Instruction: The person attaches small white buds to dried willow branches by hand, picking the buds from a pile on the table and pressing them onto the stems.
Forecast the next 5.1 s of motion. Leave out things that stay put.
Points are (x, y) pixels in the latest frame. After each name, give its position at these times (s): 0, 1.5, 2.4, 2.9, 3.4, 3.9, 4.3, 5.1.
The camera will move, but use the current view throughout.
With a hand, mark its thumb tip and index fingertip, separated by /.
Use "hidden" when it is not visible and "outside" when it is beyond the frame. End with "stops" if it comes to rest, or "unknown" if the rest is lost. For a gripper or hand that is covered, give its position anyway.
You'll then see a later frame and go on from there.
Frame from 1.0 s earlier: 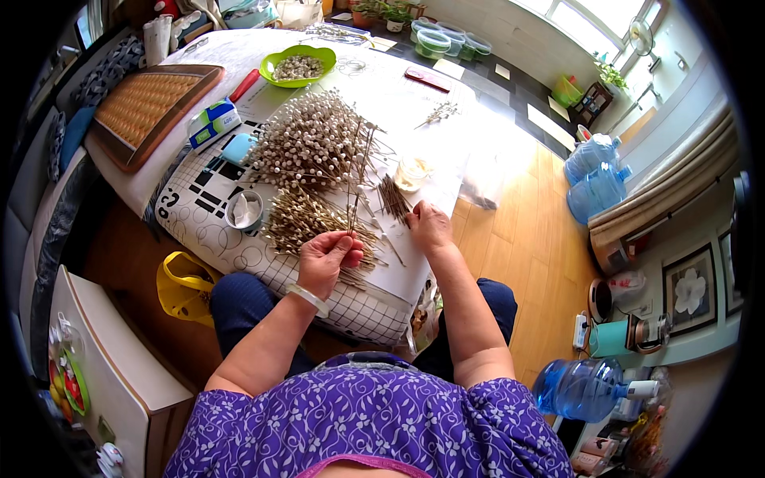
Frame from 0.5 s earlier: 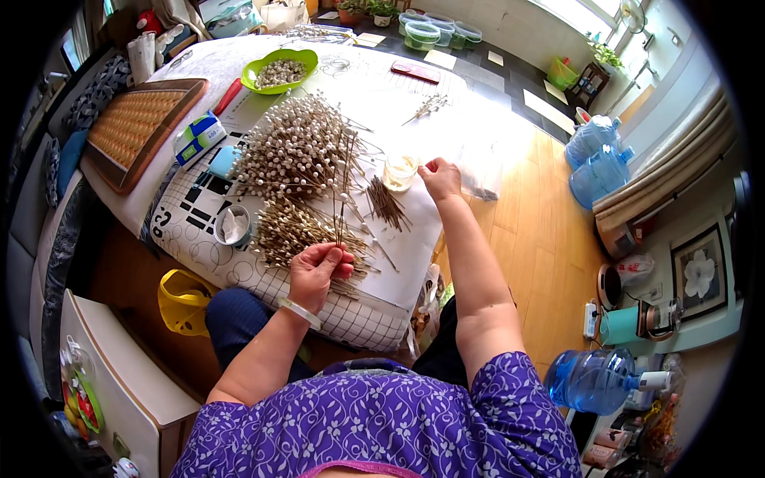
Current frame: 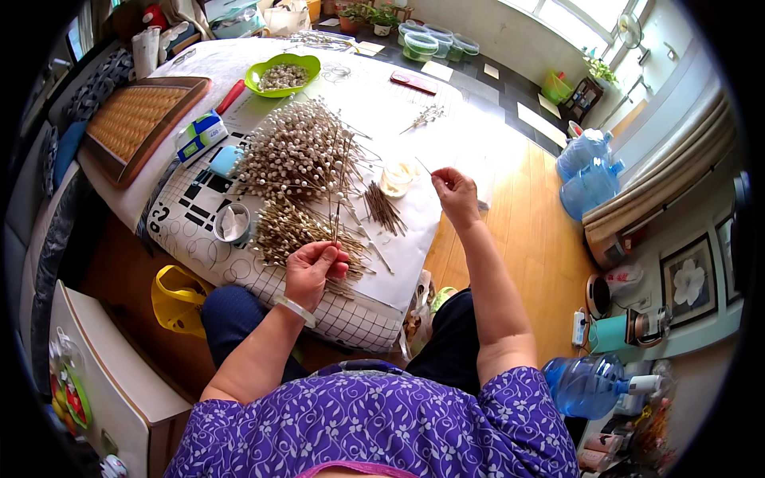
thin willow branch with white buds: (339, 196) (335, 195) (328, 200) (328, 201) (337, 194) (369, 201) (370, 203) (380, 199)
short thin brown strip: (426, 168) (363, 235) (345, 246) hidden hidden hidden hidden hidden
left hand: (331, 247)/(338, 245) (332, 238)/(340, 238) (330, 238)/(338, 237) (329, 237)/(337, 234) (332, 238)/(338, 238) (346, 254)/(353, 258) (349, 258)/(357, 263) (355, 258)/(354, 249)
right hand: (434, 178)/(433, 177) (374, 237)/(375, 236) (354, 252)/(357, 252) (338, 261)/(344, 258) (348, 260)/(353, 256) (359, 247)/(355, 245) (358, 252)/(355, 251) (360, 243)/(360, 243)

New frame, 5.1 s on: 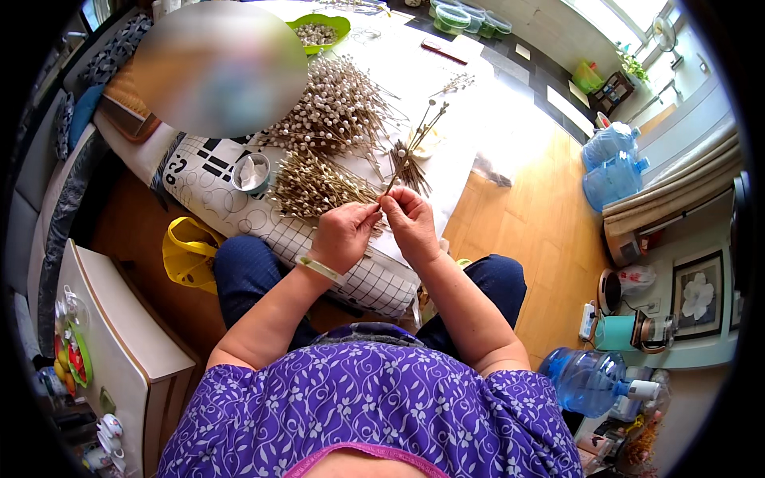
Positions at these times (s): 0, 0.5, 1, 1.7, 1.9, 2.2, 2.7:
thin willow branch with white buds: (406, 157) (416, 164) (426, 157) (390, 154) (385, 154) (401, 158) (392, 163)
left hand: (376, 214)/(376, 205) (378, 219)/(385, 230) (391, 218)/(395, 226) (376, 216)/(380, 220) (371, 217)/(376, 220) (384, 220)/(392, 221) (381, 221)/(390, 222)
right hand: (383, 199)/(382, 200) (398, 207)/(396, 211) (404, 213)/(397, 212) (471, 183)/(408, 178) (475, 189)/(413, 174) (453, 219)/(428, 170) (484, 208)/(434, 166)

